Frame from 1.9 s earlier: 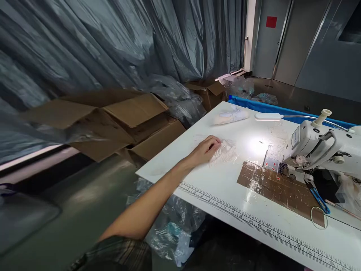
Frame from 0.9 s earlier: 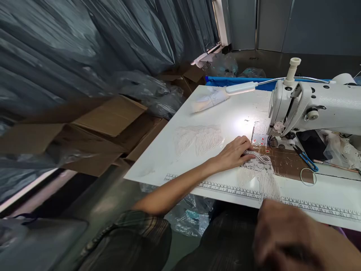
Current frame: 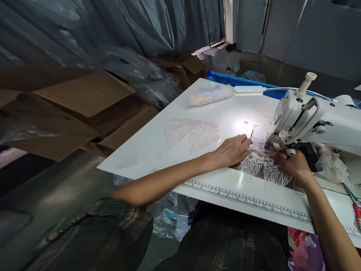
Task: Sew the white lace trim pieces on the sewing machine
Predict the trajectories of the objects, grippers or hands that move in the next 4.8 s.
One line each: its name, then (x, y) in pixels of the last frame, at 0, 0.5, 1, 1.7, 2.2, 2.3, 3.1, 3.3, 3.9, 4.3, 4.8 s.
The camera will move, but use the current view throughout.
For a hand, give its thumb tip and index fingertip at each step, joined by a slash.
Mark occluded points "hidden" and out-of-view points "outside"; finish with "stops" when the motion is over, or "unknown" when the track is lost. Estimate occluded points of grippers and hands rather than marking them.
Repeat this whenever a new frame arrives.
white lace trim piece: (263, 163) (267, 165) (249, 163) (250, 159) (250, 160) (249, 160) (250, 159) (249, 159) (252, 166) (254, 163) (256, 164)
left hand: (250, 151)/(251, 148) (256, 172)/(260, 162) (247, 155)/(249, 144) (249, 151)/(246, 140) (247, 153)/(246, 141) (246, 153)/(245, 141) (249, 151)/(245, 141) (247, 149)/(245, 137) (256, 157)/(257, 154) (259, 156)/(263, 152) (259, 156)/(264, 151)
right hand: (272, 155)/(277, 157) (275, 161)/(283, 162) (267, 158)/(264, 157) (268, 161)/(261, 153) (265, 162)/(259, 154) (266, 164)/(258, 156) (266, 168)/(255, 164) (267, 168)/(255, 164) (265, 168)/(255, 163) (268, 166)/(257, 161) (268, 165)/(257, 159)

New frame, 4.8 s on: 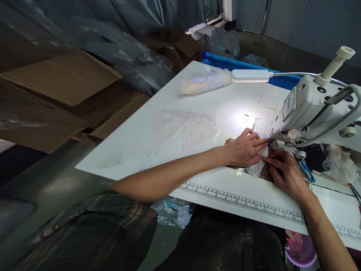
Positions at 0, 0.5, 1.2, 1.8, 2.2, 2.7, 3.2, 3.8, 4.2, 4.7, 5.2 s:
white lace trim piece: (257, 163) (258, 163) (260, 160) (261, 152) (263, 154) (263, 155) (262, 152) (263, 149) (262, 145) (263, 142) (261, 138)
left hand: (261, 154)/(267, 148) (262, 153)/(264, 154) (262, 156)/(264, 150) (264, 143)/(266, 135) (262, 153)/(262, 148) (266, 162)/(262, 158) (265, 157)/(262, 158) (262, 161)/(257, 163) (262, 160)/(256, 164) (261, 166)/(256, 164) (259, 164)/(260, 161)
right hand: (271, 164)/(259, 158) (271, 164)/(260, 158) (271, 161)/(263, 153) (277, 158)/(272, 146) (282, 156)/(277, 149) (270, 162)/(267, 161) (271, 169)/(259, 164) (275, 162)/(265, 151) (275, 162)/(266, 150) (274, 163)/(263, 156) (273, 161)/(264, 150)

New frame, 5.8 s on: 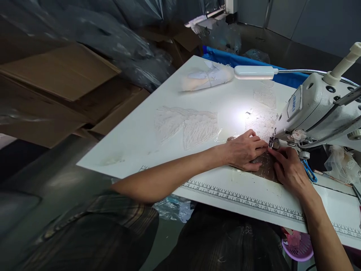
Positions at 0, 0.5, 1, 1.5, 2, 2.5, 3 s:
white lace trim piece: (263, 130) (262, 127) (263, 124) (262, 123) (262, 120) (262, 125) (258, 135)
left hand: (261, 163)/(263, 153) (263, 163)/(266, 147) (263, 162)/(268, 143) (266, 155)/(276, 133) (267, 150)/(278, 130) (266, 152)/(272, 132) (267, 158)/(273, 143)
right hand: (276, 159)/(267, 149) (280, 157)/(272, 151) (283, 152)/(279, 148) (281, 154)/(278, 143) (287, 158)/(281, 148) (283, 160)/(277, 149) (307, 173)/(298, 166)

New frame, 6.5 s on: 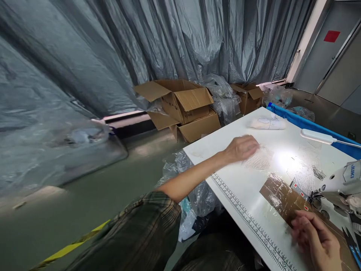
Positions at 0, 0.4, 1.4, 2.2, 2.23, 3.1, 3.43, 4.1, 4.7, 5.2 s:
white lace trim piece: (303, 173) (303, 173) hidden (312, 175) stops
white lace trim piece: (255, 156) (287, 220) (309, 223) (310, 223) (310, 225) (292, 212) (291, 208) stops
left hand: (258, 147)/(258, 149) (303, 216)/(307, 214) unknown
right hand: (299, 215)/(291, 213) (293, 215)/(287, 215) (331, 214)/(329, 228) unknown

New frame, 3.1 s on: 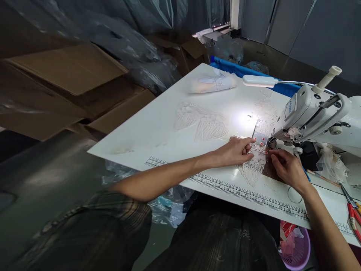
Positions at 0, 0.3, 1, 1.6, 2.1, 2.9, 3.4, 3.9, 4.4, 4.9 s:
left hand: (253, 156)/(256, 142) (253, 152)/(253, 139) (254, 152)/(252, 139) (255, 154)/(252, 140) (248, 152)/(252, 139) (248, 148)/(254, 139) (257, 155)/(257, 152) (262, 154)/(266, 148) stops
right hand: (270, 155)/(266, 152) (267, 158)/(261, 149) (269, 161)/(260, 154) (268, 167)/(257, 163) (268, 167)/(257, 163) (267, 168)/(257, 162) (267, 168)/(257, 163) (269, 163)/(261, 155) stops

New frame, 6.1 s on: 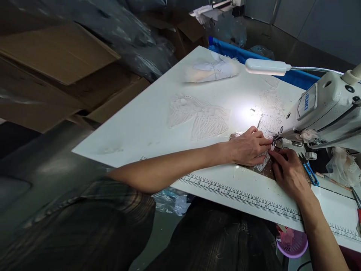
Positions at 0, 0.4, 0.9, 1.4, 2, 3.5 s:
white lace trim piece: (263, 158) (265, 156) (266, 151) (268, 147) (268, 148) (268, 143)
left hand: (265, 155)/(267, 151) (268, 153)/(271, 144) (271, 147)/(272, 137) (266, 157)/(262, 156) (269, 152)/(269, 152) (267, 161)/(261, 162)
right hand: (275, 160)/(267, 152) (275, 158)/(269, 146) (287, 158)/(286, 147) (284, 159)/(281, 150) (282, 160)/(274, 152) (278, 160)/(268, 152)

